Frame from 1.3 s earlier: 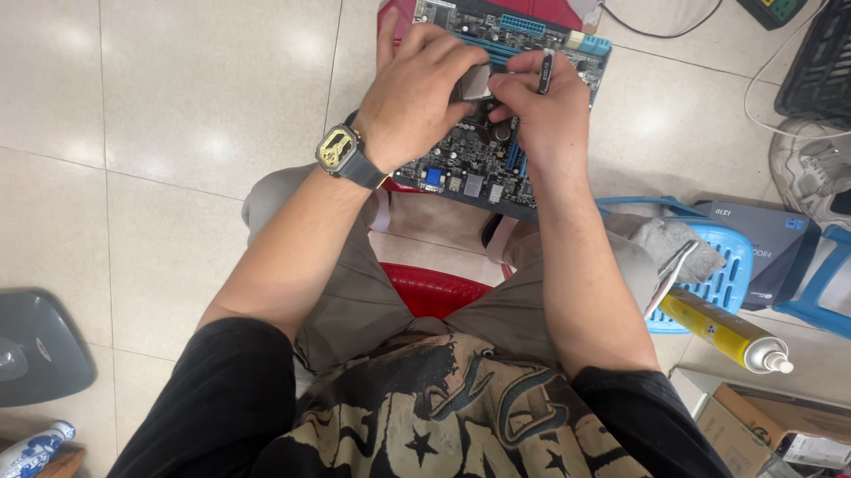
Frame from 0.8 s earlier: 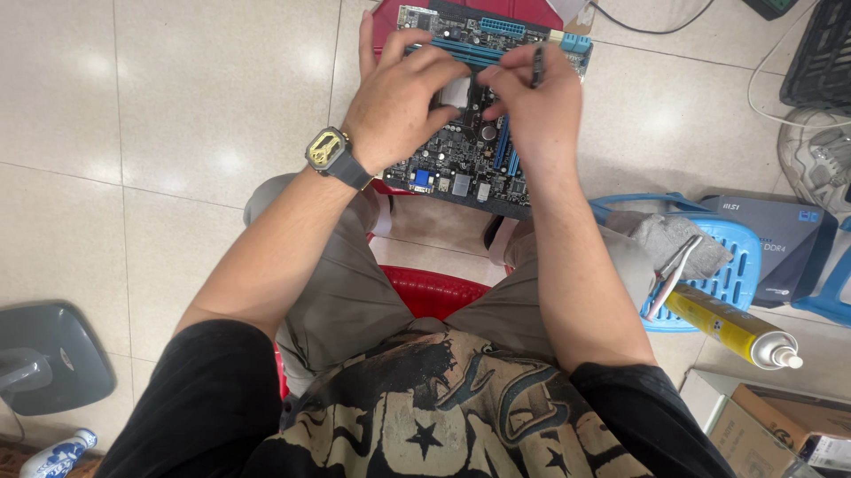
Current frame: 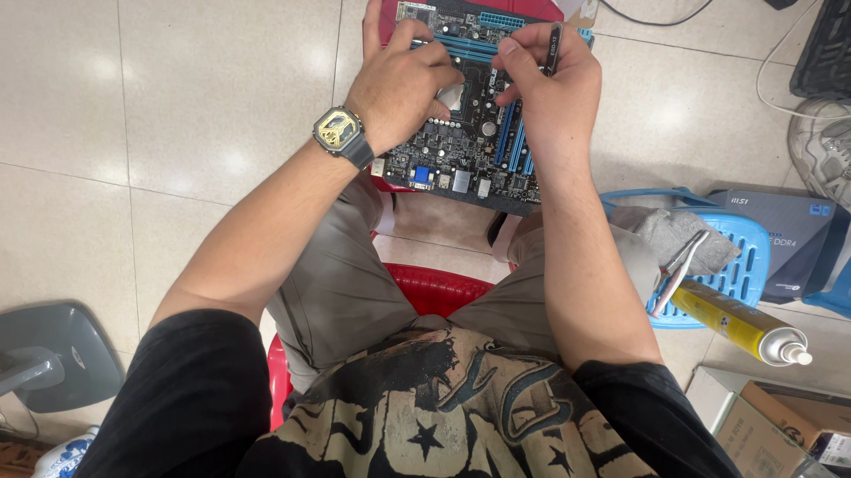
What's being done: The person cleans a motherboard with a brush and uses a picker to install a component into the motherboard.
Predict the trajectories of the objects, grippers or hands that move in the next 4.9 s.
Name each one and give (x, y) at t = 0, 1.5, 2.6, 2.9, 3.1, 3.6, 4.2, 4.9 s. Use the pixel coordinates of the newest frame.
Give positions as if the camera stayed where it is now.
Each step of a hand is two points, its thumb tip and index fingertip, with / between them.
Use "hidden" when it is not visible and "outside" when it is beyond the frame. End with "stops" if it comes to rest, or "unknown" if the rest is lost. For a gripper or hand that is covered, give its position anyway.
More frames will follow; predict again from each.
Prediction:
black pen-shaped picker tool: (552, 50) (556, 49) (555, 49) (553, 50) (552, 48) (538, 62) (481, 79) (483, 77)
right hand: (507, 42)/(510, 46) (516, 33)/(515, 42) (515, 37)/(513, 46) (513, 37)/(512, 47) (513, 38)/(512, 46) (500, 54)/(501, 59) (457, 95)/(478, 84) (459, 94)/(474, 81)

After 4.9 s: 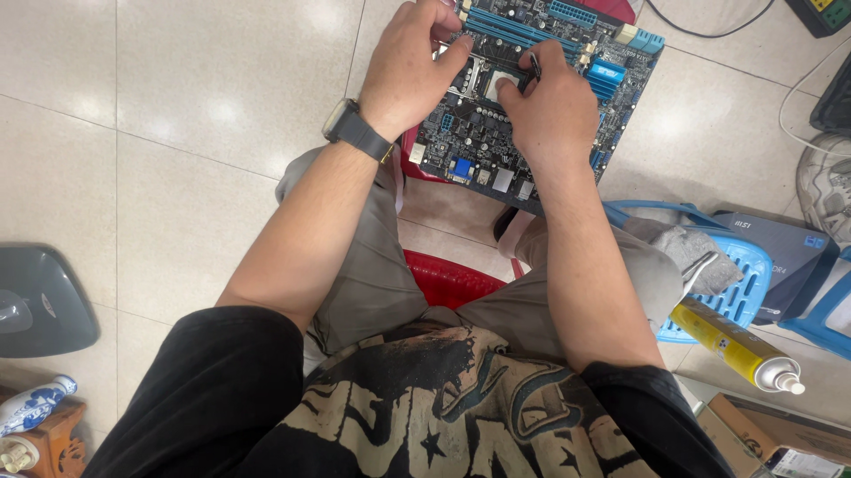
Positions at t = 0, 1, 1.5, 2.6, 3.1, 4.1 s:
black pen-shaped picker tool: (535, 66) (574, 58) (607, 56) (568, 82) (568, 79) (557, 81)
metal CPU socket retention plate with lever: (467, 77) (493, 82) (509, 87) (508, 85) (514, 80) (516, 83)
left hand: (466, 39)/(458, 32) (507, 75)/(504, 69) (538, 129)/(534, 131) (529, 93)/outside (533, 95)/outside (530, 103)/outside
right hand: (505, 81)/(524, 70) (546, 62)/(543, 62) (576, 57)/(570, 65) (534, 90)/(547, 99) (552, 89)/(538, 81) (544, 84)/(542, 64)

